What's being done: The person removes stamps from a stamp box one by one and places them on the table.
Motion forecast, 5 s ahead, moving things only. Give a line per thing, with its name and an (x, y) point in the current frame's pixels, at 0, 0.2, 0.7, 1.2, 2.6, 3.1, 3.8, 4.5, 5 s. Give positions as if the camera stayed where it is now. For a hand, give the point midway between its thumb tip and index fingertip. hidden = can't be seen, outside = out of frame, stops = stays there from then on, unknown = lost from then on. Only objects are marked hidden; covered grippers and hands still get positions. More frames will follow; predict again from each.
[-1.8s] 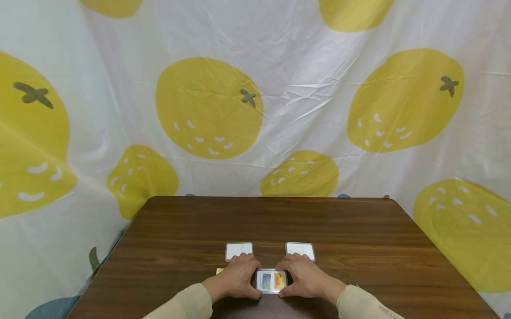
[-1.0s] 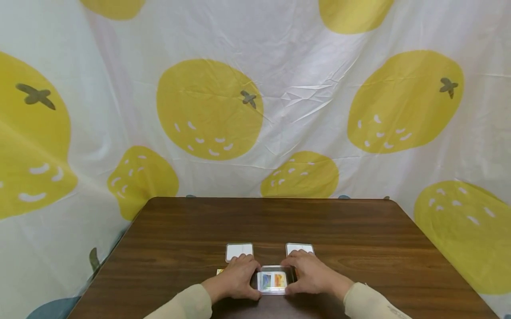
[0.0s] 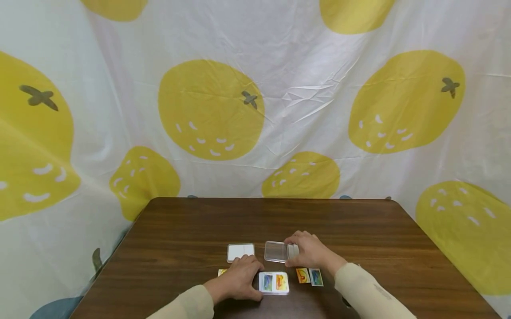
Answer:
right hand: (286, 248) (285, 248) (282, 248) (279, 248) (281, 243) (284, 249) (286, 259) (287, 271) (286, 274)

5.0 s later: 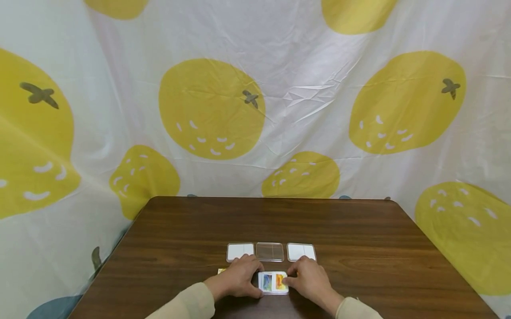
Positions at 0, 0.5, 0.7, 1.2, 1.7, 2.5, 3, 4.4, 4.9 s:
orange and yellow stamp: (281, 282) (282, 281) (282, 281) (281, 282) (281, 282) (280, 289) (282, 297) (286, 307) (286, 308)
right hand: (286, 273) (287, 272) (286, 271) (286, 270) (286, 270) (285, 277) (287, 285) (290, 290) (287, 281)

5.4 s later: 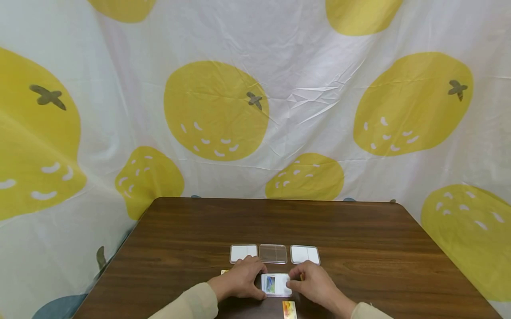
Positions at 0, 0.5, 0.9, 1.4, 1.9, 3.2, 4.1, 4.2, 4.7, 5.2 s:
blue and green stamp: (271, 284) (271, 284) (271, 284) (271, 285) (272, 284) (273, 283) (274, 285) (275, 285) (276, 290) (274, 303)
right hand: (289, 274) (283, 269) (277, 268) (274, 270) (276, 271) (279, 270) (280, 272) (281, 273) (282, 277) (281, 289)

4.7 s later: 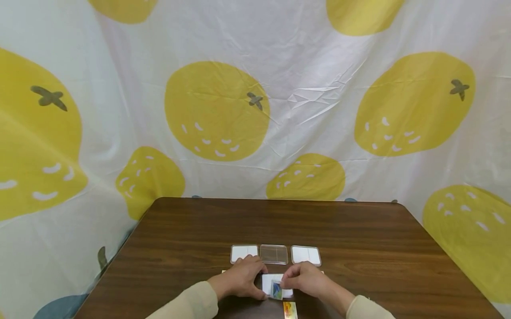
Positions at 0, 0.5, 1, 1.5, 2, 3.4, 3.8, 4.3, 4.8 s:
blue and green stamp: (276, 291) (275, 304) (275, 307) stops
left hand: (269, 280) (268, 281) (268, 281) (268, 280) (268, 280) (264, 246) stops
right hand: (283, 278) (282, 290) (281, 292) (279, 291) (280, 283) (288, 245) (286, 247) stops

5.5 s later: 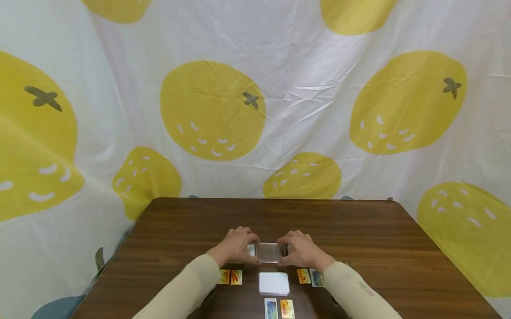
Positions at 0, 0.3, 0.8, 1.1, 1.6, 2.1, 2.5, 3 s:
clear plastic stamp box lid: (270, 253) (270, 255) (271, 262) (272, 270) (273, 280) stops
left hand: (263, 248) (264, 251) (263, 259) (264, 265) (264, 273) (265, 276) stops
right hand: (279, 248) (280, 251) (280, 257) (281, 263) (281, 272) (281, 275) stops

